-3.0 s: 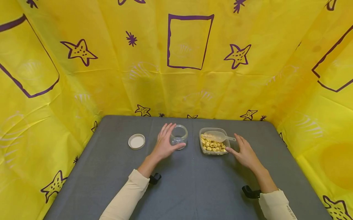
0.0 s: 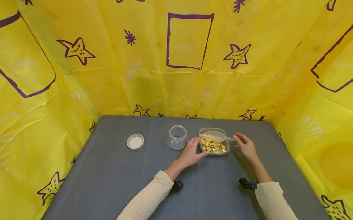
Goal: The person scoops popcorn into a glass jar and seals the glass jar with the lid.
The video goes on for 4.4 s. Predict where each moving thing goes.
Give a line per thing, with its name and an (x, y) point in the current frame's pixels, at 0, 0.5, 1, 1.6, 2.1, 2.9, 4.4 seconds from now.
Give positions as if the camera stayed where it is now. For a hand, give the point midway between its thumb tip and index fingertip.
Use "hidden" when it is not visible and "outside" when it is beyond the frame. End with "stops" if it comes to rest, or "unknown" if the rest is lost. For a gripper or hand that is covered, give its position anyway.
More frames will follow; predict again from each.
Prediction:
clear plastic scoop: (218, 136) (218, 136) (218, 136) (223, 135) (229, 135) (228, 138) (223, 139)
right hand: (235, 135) (234, 136) (230, 138) (237, 134) (242, 128) (240, 130) (234, 136)

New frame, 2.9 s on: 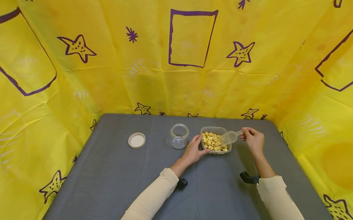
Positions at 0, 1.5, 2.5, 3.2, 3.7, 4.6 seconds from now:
clear plastic scoop: (230, 137) (225, 139) (223, 141) (224, 140) (224, 139) (228, 136)
right hand: (242, 129) (237, 135) (234, 137) (236, 137) (238, 136) (243, 133)

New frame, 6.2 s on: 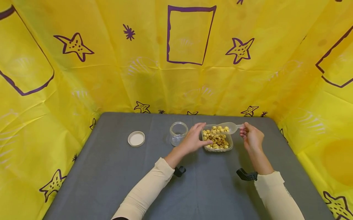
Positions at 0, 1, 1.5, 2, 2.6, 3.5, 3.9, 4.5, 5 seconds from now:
clear plastic scoop: (227, 128) (223, 123) (219, 121) (214, 120) (208, 120) (200, 121) (198, 122) (196, 123) (194, 122)
left hand: (208, 133) (200, 126) (193, 125) (186, 124) (179, 125) (175, 130) stops
right hand: (243, 123) (239, 117) (235, 115) (230, 114) (223, 113) (214, 115) (212, 115) (209, 114) (207, 112)

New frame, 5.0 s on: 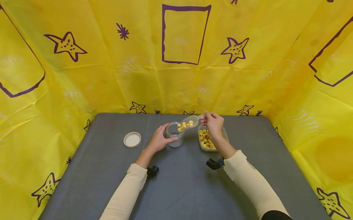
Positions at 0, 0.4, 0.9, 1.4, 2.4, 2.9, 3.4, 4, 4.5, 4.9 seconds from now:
clear plastic scoop: (190, 122) (188, 121) (185, 122) (184, 121) (187, 121) (188, 123) (191, 121) (194, 120) (197, 120) (201, 120)
right hand: (203, 112) (196, 108) (193, 109) (191, 110) (198, 111) (200, 110) (204, 109) (209, 108) (213, 108) (217, 108)

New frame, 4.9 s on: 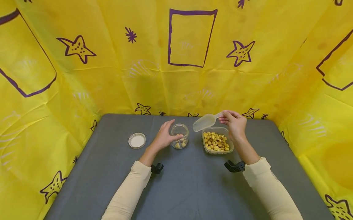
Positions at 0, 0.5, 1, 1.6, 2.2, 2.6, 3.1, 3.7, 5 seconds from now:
clear plastic scoop: (206, 122) (212, 123) (215, 123) (218, 124) (222, 125) (224, 127) (227, 128) (230, 130) (230, 132)
left hand: (177, 128) (181, 126) (184, 126) (191, 126) (197, 129) (201, 133) (205, 137) (207, 141) (206, 142)
right hand: (222, 111) (228, 112) (232, 113) (236, 114) (240, 116) (242, 119) (244, 120) (246, 123) (244, 125)

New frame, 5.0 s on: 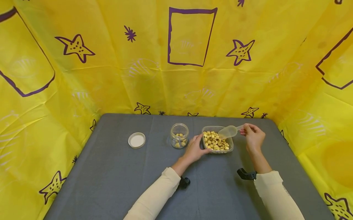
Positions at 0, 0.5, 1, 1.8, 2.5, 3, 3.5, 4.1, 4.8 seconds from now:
clear plastic scoop: (229, 131) (225, 132) (221, 137) (220, 137) (220, 138) (222, 137) (221, 137) (224, 135) (226, 134)
right hand: (244, 124) (239, 125) (234, 131) (234, 134) (233, 135) (235, 135) (234, 135) (240, 132) (242, 131)

